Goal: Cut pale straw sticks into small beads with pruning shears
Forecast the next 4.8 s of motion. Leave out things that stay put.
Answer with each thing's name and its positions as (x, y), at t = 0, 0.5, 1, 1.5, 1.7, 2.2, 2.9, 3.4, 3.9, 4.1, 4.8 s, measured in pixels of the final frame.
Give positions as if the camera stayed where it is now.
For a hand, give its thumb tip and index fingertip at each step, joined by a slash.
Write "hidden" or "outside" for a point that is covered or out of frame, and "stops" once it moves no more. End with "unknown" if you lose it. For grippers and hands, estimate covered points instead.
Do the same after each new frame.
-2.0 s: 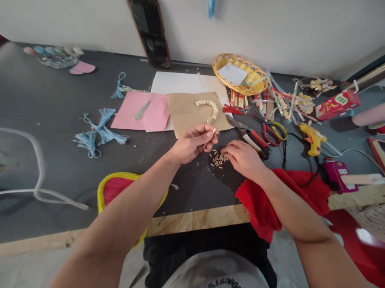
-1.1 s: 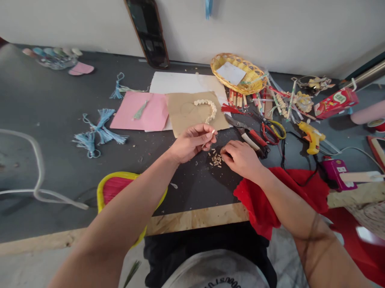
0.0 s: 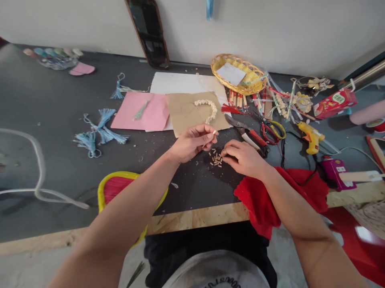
short pale straw stick: (214, 133) (214, 133) (223, 145) (224, 148) stops
left hand: (215, 136)/(214, 135) (215, 136)/(214, 135) (225, 147)/(224, 147) (227, 150)/(223, 153) (227, 150)/(223, 154) (227, 151)/(223, 157) (224, 156)/(224, 155) (225, 153)/(224, 153) stops
right hand: (224, 157)/(222, 158) (220, 159)/(220, 161) (229, 147)/(228, 147) (227, 150)/(225, 145) (226, 150)/(225, 146) (227, 152)/(225, 152) (226, 150)/(224, 149) (227, 149)/(225, 148) stops

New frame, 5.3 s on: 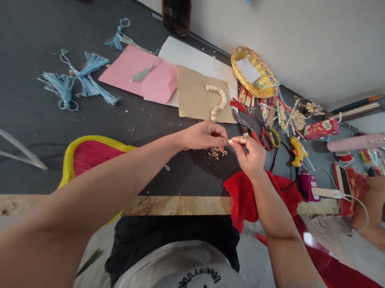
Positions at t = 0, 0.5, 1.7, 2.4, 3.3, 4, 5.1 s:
red-handled pruning shears: (249, 130) (249, 130) (282, 118) (236, 129) (232, 131) stops
short pale straw stick: (229, 142) (229, 141) (224, 115) (223, 114) (220, 120) (221, 124) (221, 120)
left hand: (230, 146)/(226, 148) (230, 144)/(226, 147) (226, 118)/(223, 122) (226, 118)/(219, 122) (227, 126)/(221, 132) (227, 133)/(223, 137) (226, 129)/(222, 132)
right hand: (232, 143)/(231, 141) (232, 142)/(231, 142) (265, 128)/(266, 126) (241, 144)/(237, 138) (235, 141)/(240, 124) (238, 142)/(237, 125) (239, 141)/(237, 127)

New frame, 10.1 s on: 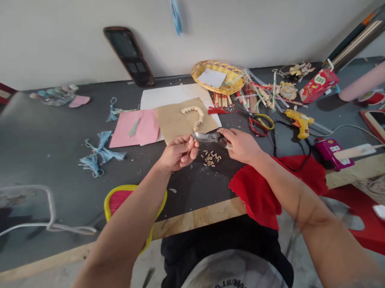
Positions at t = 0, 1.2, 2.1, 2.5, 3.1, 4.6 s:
red-handled pruning shears: (217, 138) (219, 138) (218, 136) (218, 138) (234, 120) (242, 125)
short pale straw stick: (193, 138) (195, 138) (194, 136) (194, 138) (194, 132) (213, 147)
left hand: (196, 143)/(197, 146) (198, 141)/(199, 147) (200, 140)/(200, 144) (199, 142)/(201, 147) (193, 139)/(198, 140) (215, 150)/(213, 152)
right hand: (226, 144)/(218, 131) (229, 144)/(218, 129) (229, 143)/(220, 127) (230, 143)/(219, 127) (234, 130)/(237, 110) (214, 145)/(216, 148)

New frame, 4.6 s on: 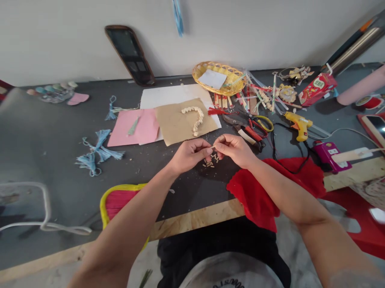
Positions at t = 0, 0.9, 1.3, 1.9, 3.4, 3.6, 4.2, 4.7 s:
red-handled pruning shears: (242, 128) (242, 128) (243, 125) (250, 103) (216, 135) stops
short pale straw stick: (213, 147) (210, 140) (204, 136) (199, 133) (196, 137) (196, 137) (195, 141) (197, 136)
left hand: (214, 150)/(213, 153) (210, 143)/(209, 148) (204, 139)/(204, 143) (201, 135)/(201, 137) (202, 139)/(201, 144) (203, 140)/(202, 144) (200, 146)/(201, 148) (203, 140)/(201, 143)
right hand: (214, 145)/(216, 148) (229, 132)/(227, 129) (238, 134)/(244, 136) (242, 124)/(240, 114) (224, 144)/(220, 128) (225, 143)/(220, 128) (226, 144)/(217, 130) (226, 143)/(220, 126)

